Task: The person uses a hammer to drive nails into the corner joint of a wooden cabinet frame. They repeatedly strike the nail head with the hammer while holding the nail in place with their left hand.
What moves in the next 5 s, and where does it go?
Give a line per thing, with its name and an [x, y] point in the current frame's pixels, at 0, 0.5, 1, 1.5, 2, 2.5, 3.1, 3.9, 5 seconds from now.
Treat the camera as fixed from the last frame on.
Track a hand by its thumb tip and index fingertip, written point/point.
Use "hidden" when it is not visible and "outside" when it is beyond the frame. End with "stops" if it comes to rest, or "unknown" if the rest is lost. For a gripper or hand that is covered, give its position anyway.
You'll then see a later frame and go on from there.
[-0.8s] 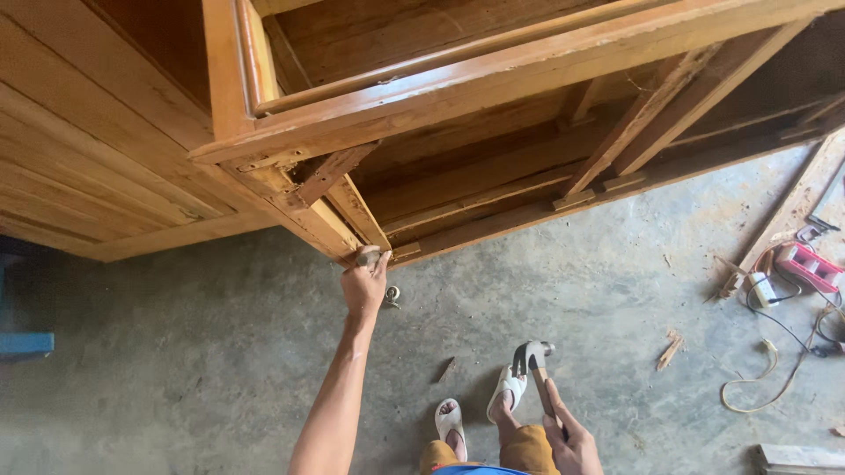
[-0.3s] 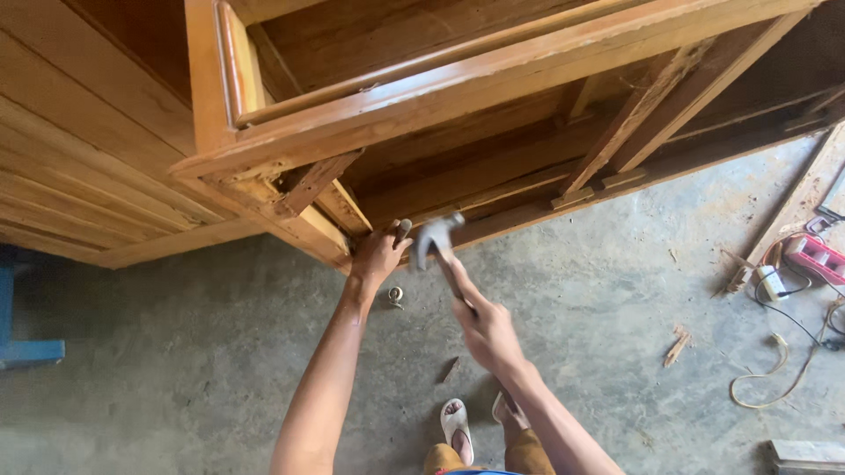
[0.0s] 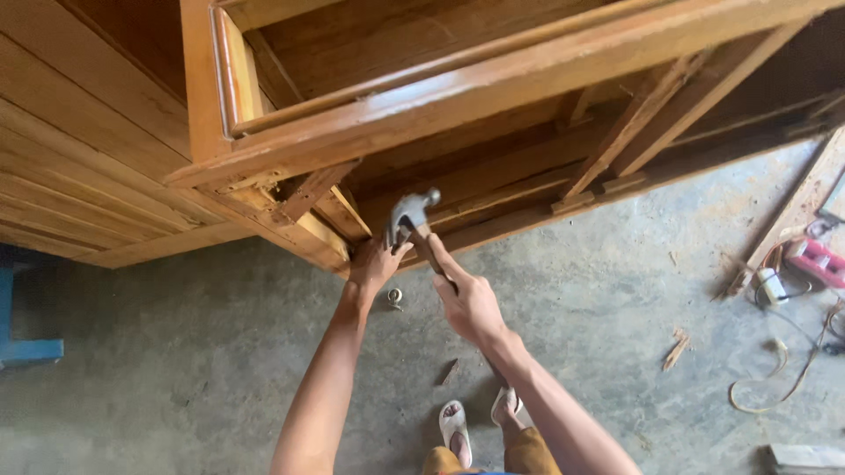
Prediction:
claw hammer: [428, 248] [449, 236] [495, 332] [545, 387] [463, 309] [446, 273] [425, 246] [514, 346] [514, 396]
small wooden-handled chisel: [400, 237] [399, 241] [391, 268] [377, 277] [393, 239] [393, 243] [392, 247] [383, 293] [373, 263]
left hand: [410, 241]/[401, 240] [414, 242]/[403, 238] [402, 268]/[399, 272] [387, 270]/[384, 267] [402, 240]/[390, 247] [404, 243]/[391, 245] [399, 241]/[399, 241] [394, 298]/[386, 283] [389, 262]/[384, 258]
right hand: [442, 277]/[433, 235] [453, 271]/[455, 226] [506, 360]/[497, 321] [553, 418]/[552, 383] [477, 346]/[474, 301] [463, 314]/[458, 268] [434, 284]/[430, 272] [528, 379]/[522, 337] [525, 426]/[521, 389]

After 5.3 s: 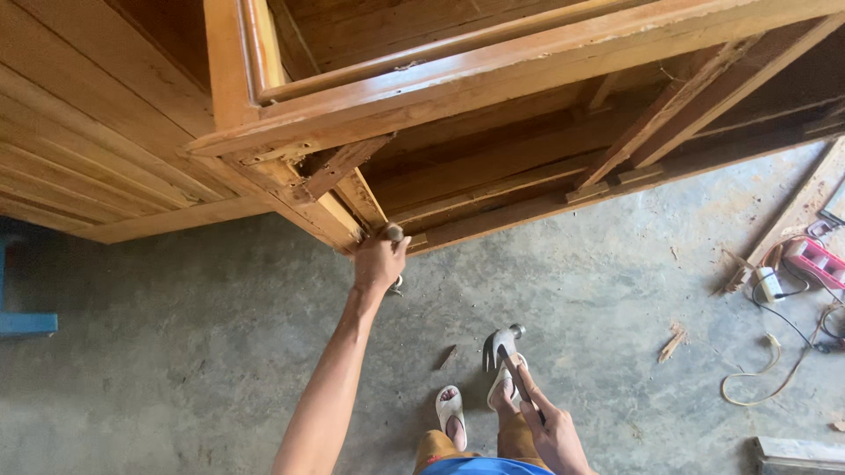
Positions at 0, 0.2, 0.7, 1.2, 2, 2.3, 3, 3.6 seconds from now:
claw hammer: [516, 375] [501, 335] [434, 250] [452, 230] [559, 342] [572, 359] [542, 368] [428, 267]
small wooden-handled chisel: [393, 236] [409, 222] [408, 227] [407, 231] [370, 268] [368, 265] [376, 257] hidden
left hand: [408, 237]/[397, 242] [418, 227]/[409, 234] [416, 240]/[403, 241] [418, 232]/[411, 232] [380, 268]/[380, 263] [378, 266]/[377, 261] [385, 256]/[385, 253] [397, 240]/[392, 243]
right hand: [525, 404]/[522, 367] [508, 363]/[508, 325] [449, 277]/[439, 236] [458, 271]/[455, 239] [560, 371]/[561, 331] [574, 386]/[577, 350] [546, 394]/[546, 358] [446, 299]/[431, 263]

